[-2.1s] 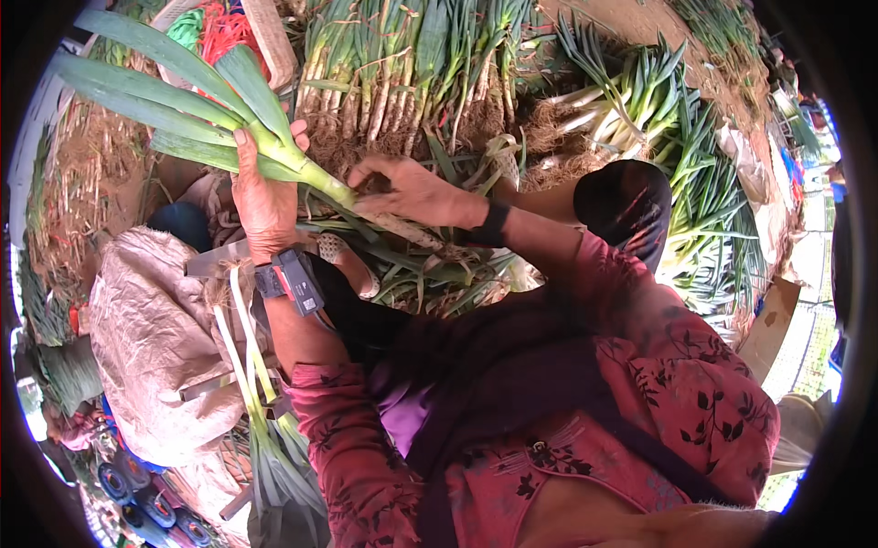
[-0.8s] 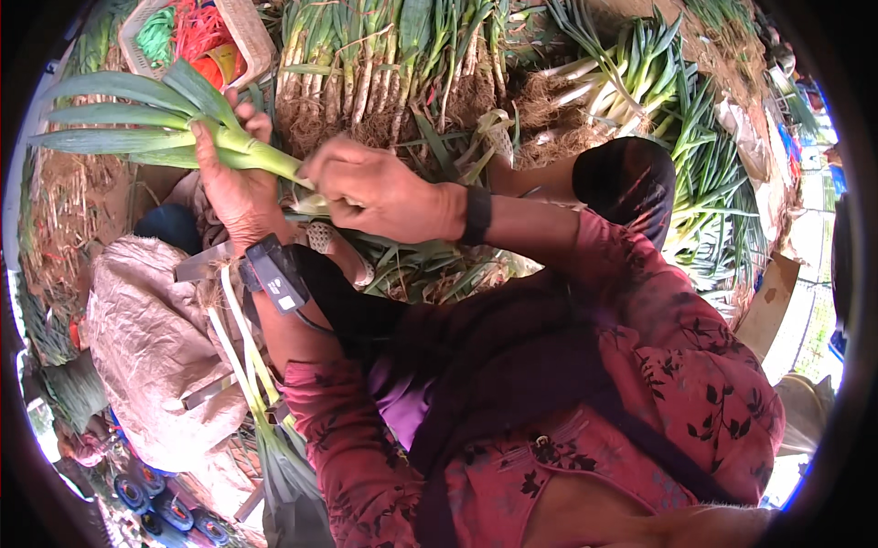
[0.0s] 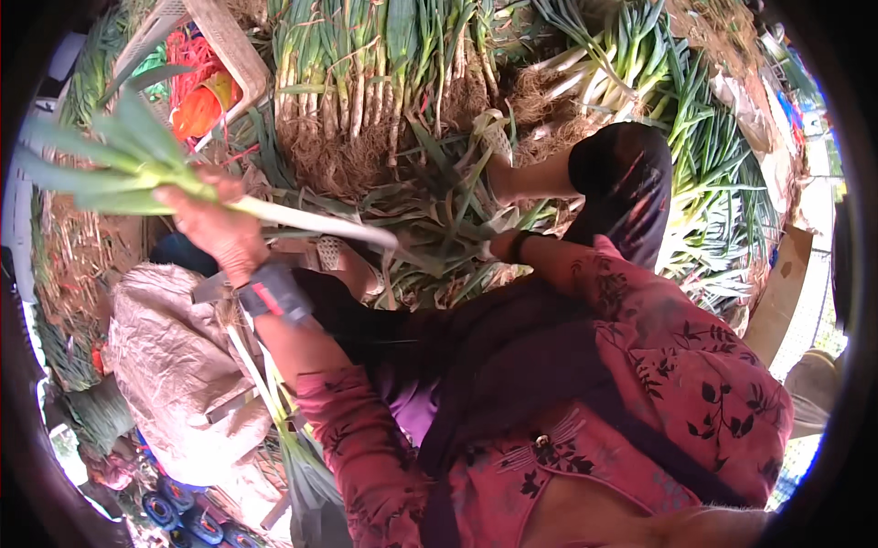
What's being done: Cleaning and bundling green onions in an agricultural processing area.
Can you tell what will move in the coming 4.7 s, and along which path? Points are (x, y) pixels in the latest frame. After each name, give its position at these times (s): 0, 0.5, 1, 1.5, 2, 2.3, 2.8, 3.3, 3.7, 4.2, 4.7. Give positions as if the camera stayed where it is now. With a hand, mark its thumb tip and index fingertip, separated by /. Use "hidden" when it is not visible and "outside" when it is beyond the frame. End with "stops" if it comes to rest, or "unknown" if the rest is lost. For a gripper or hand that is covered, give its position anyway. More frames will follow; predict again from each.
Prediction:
green onion with broad leaves: (206, 192) (210, 204) (197, 214) (209, 197) (200, 209) (194, 219) (188, 233) (184, 238) (212, 212) (204, 193) (232, 172)
left hand: (155, 192)/(192, 161) (155, 209)/(185, 148) (140, 230)/(171, 168) (150, 215)/(195, 165) (140, 226)/(189, 187) (142, 236)/(196, 229) (134, 255)/(162, 219) (130, 263)/(162, 218) (189, 199)/(200, 175) (165, 211)/(186, 181) (216, 167)/(222, 155)
right hand: (481, 253)/(465, 246) (348, 248)/(342, 232) (376, 199)/(366, 179) (318, 186)/(328, 189) (355, 215)/(346, 201) (350, 211)/(346, 209) (369, 194)/(363, 196) (398, 223)/(379, 213) (390, 294)/(382, 281) (343, 215)/(334, 193) (412, 164)/(395, 152)

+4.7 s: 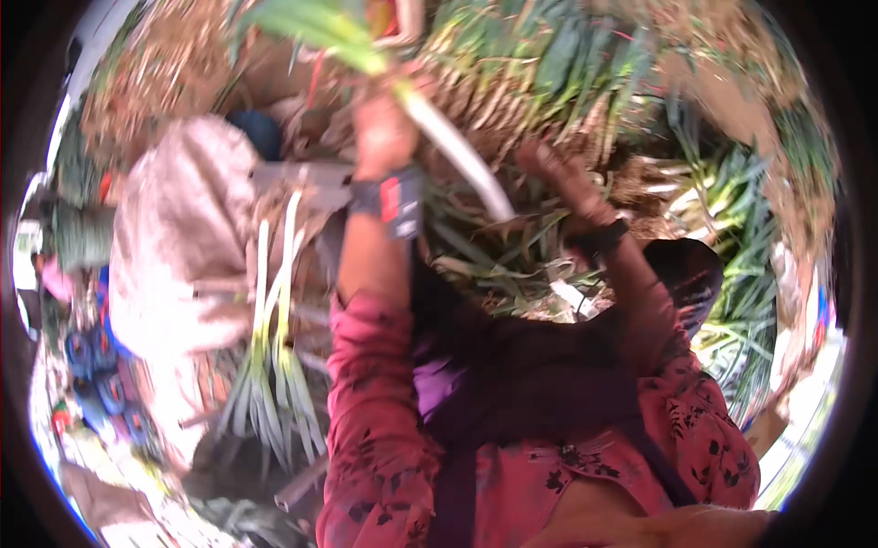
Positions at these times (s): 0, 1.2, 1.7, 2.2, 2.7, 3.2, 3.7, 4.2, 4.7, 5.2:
green onion with broad leaves: (387, 75) (287, 315) stops
long green onion with roots: hidden hidden (547, 50) (532, 21) (578, 98) (792, 209) hidden (552, 30) (536, 32) (547, 56)
left hand: (403, 57)/(412, 52) (205, 254)/(212, 239) (400, 68)/(415, 65) (383, 80)/(399, 86) (462, 81)/(468, 79) (531, 103)/(525, 101) (581, 281)/(587, 274) (413, 28)/(423, 22) (401, 31)/(422, 20) (409, 23)/(427, 12)
right hand: (556, 174)/(540, 155) (513, 227)/(513, 232) (511, 144)/(504, 149) (490, 76)/(486, 86) (506, 189)/(503, 203) (523, 249)/(521, 260) (571, 205)/(561, 196) (513, 228)/(506, 205) (502, 84)/(482, 96) (525, 220)/(517, 188)

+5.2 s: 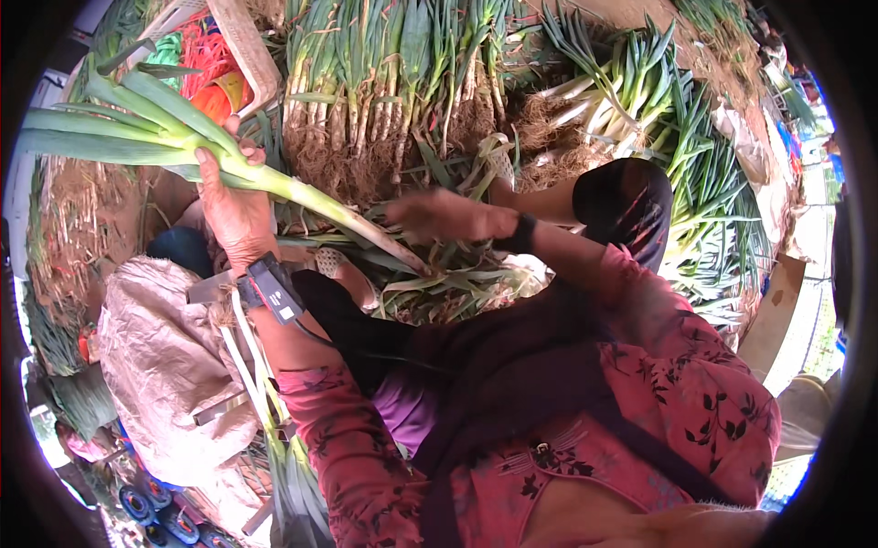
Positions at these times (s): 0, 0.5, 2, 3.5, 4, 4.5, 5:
long green onion with roots: (244, 170) (308, 131) (355, 124) (208, 177) (257, 189) (225, 206) (182, 210)
left hand: (198, 154)/(213, 123) (238, 132)/(257, 107) (284, 130)/(307, 135) (155, 174)/(181, 151) (174, 170)/(184, 162) (159, 186)/(168, 182) (150, 208)/(164, 186)
right hand: (413, 243)/(392, 216) (342, 213)/(348, 193) (387, 211)/(392, 196) (436, 254)/(441, 260) (384, 266)/(377, 252) (362, 256)/(348, 242) (480, 260)/(468, 241)

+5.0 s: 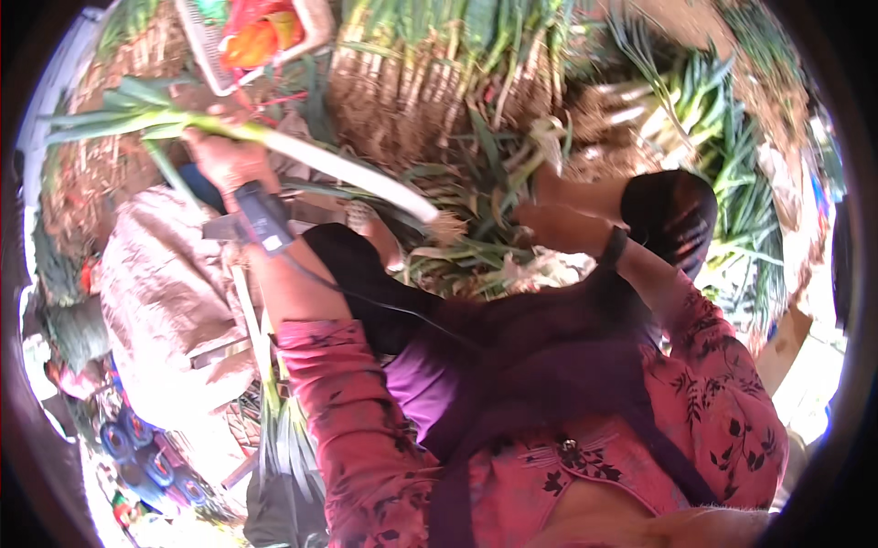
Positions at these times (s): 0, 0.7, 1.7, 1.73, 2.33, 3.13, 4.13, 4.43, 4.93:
long green onion with roots: (219, 127) (114, 317) hidden hidden hidden hidden hidden hidden hidden
thick green onion with drooping leaf: hidden hidden hidden hidden (446, 138) (426, 112) (382, 135) (369, 144) (354, 126)
left hand: (178, 133)/(199, 110) (87, 318)/(87, 308) (276, 106)/(298, 98) (274, 108)/(293, 103) (291, 101)/(317, 93) (454, 152)/(451, 147) (329, 68)/(338, 62) (295, 78)/(325, 69) (266, 73)/(294, 53)
right hand: (521, 238)/(512, 216) (498, 196)/(501, 194) (455, 141)/(453, 146) (455, 140)/(454, 144) (422, 218)/(425, 230) (476, 221)/(467, 222) (408, 153)/(401, 139) (424, 190)/(423, 191) (436, 168)/(434, 152)

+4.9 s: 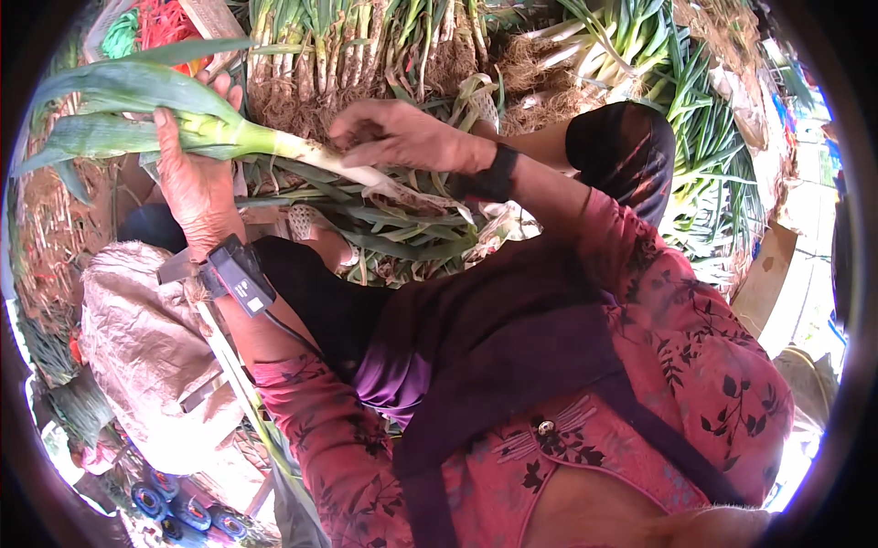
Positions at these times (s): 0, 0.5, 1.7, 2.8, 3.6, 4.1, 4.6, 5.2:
thick green onion with drooping leaf: (254, 138) (261, 127) (187, 123) (215, 54) (240, 98) (186, 109) (217, 109) (207, 129)
left hand: (154, 115)/(183, 82) (172, 103)/(195, 77) (129, 135)/(165, 86) (222, 83)/(264, 63) (219, 98)/(251, 78) (165, 110)/(195, 88) (198, 103)/(218, 92) (182, 130)/(200, 114)
right hand: (349, 158)/(347, 140) (351, 186)/(344, 171) (298, 141)/(269, 134) (369, 207)/(365, 214) (380, 153)/(361, 191) (449, 169)/(451, 173) (406, 191)/(397, 166) (509, 146)/(486, 96)

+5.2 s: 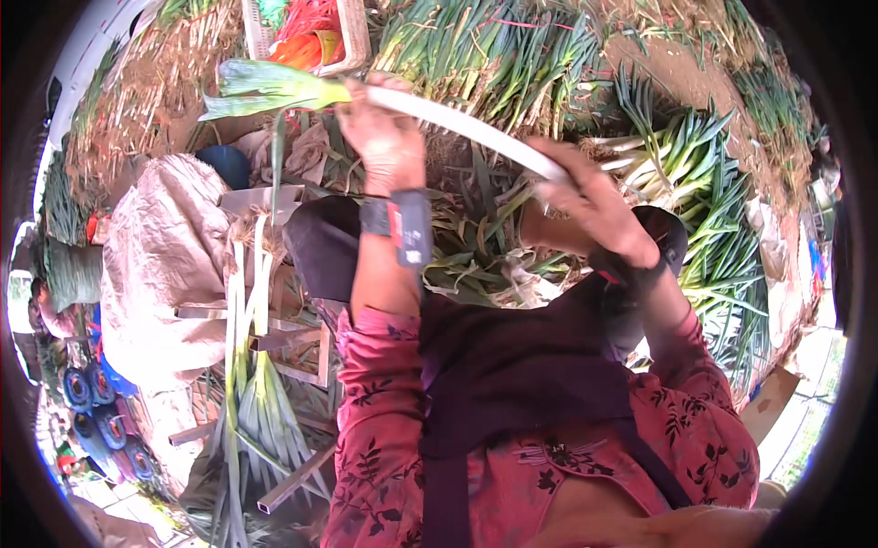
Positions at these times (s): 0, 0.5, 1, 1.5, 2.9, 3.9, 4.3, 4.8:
thick green onion with drooping leaf: (357, 93) (346, 74) (107, 413) hidden hidden (223, 349) stops
leafy green onion with dry strand: hidden hidden hidden hidden (460, 132) (414, 97) (348, 80) (340, 92)
left hand: (346, 82)/(356, 81) (272, 50)/(283, 40) (99, 409)/(86, 404) (266, 111)/(275, 95) (342, 97)/(355, 100) (400, 90)/(410, 98) (327, 85)/(338, 68) (326, 104)/(307, 93)
right hand: (545, 182)/(540, 147) (571, 307)/(524, 250) (486, 172)/(476, 171) (455, 203)/(455, 211) (420, 209)/(419, 222) (443, 222)/(442, 228) (426, 231)/(426, 226) (425, 249)/(424, 244)

